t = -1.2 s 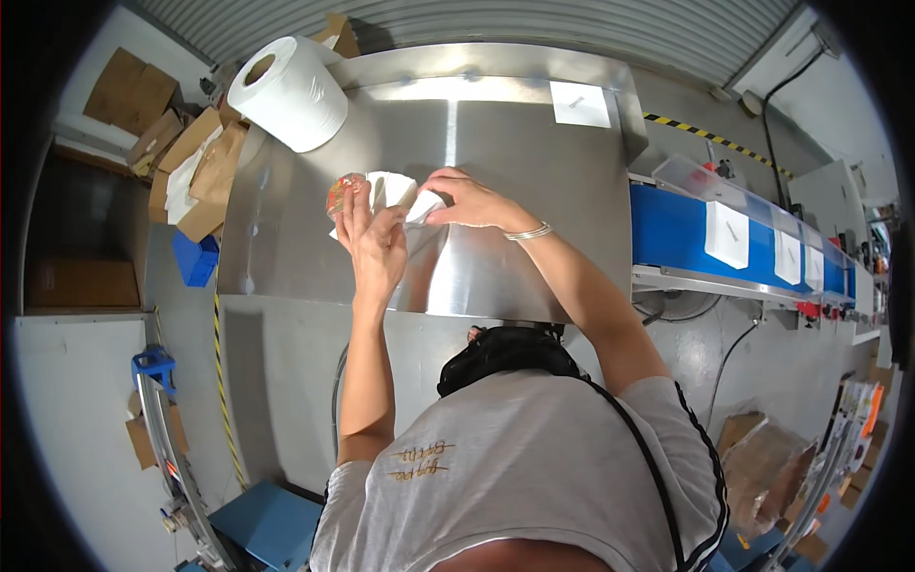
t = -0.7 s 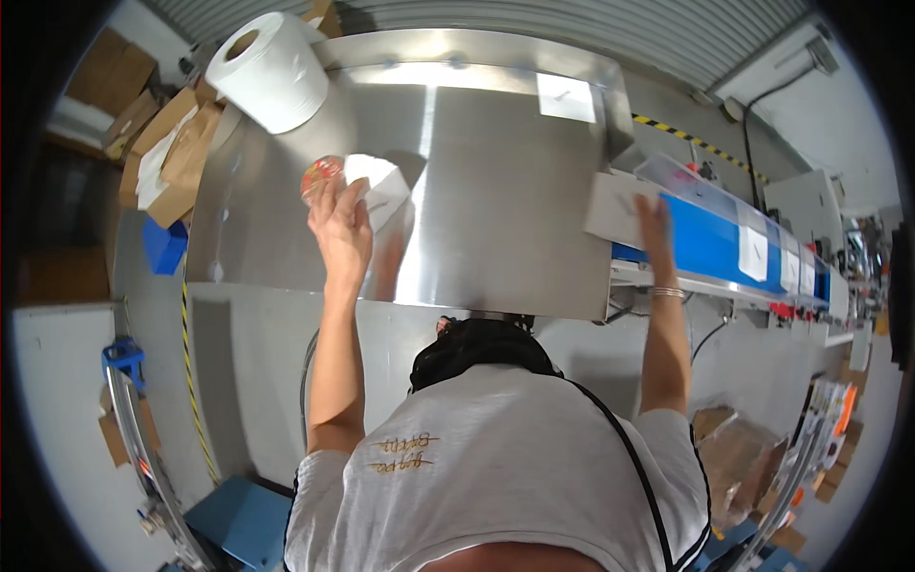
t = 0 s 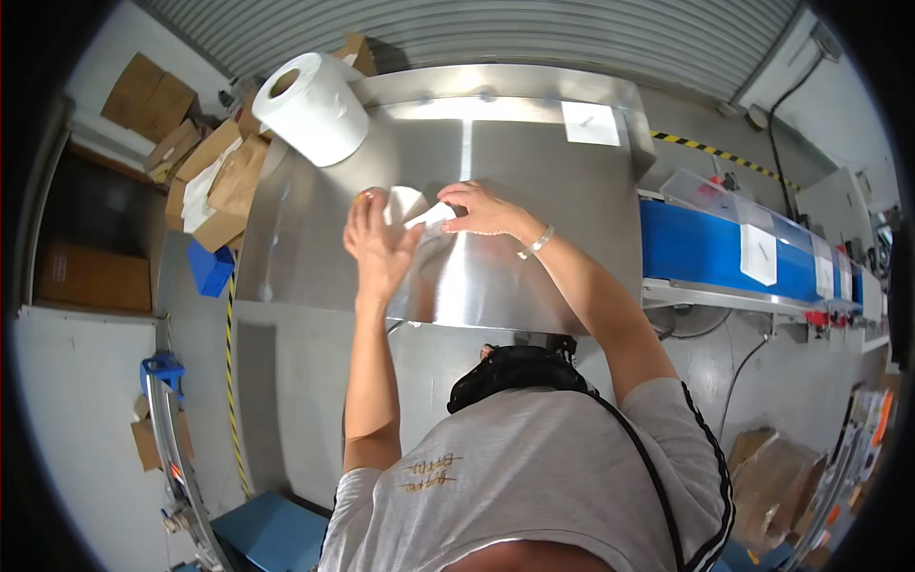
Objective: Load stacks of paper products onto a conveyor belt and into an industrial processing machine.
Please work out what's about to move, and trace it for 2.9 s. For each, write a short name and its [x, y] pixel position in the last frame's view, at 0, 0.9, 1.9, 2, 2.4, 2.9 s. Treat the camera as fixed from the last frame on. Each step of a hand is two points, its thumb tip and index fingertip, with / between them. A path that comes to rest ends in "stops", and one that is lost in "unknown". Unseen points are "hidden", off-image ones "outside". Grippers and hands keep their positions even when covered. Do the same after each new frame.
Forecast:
stack of white paper filters: [432, 219] [802, 269] stops
stack of white paper filters: [403, 204] [602, 265] [774, 261] stops
left hand: [411, 230]/[391, 198] [550, 267]/[551, 252] [595, 290]/[590, 289] [594, 294]/[591, 292] [603, 282]/[600, 280] [600, 287]/[598, 283]
right hand: [444, 231]/[438, 203] [626, 268]/[644, 212] [733, 258]/[745, 259] [728, 301]/[737, 302] [594, 389]/[592, 389] [501, 452]/[499, 448]

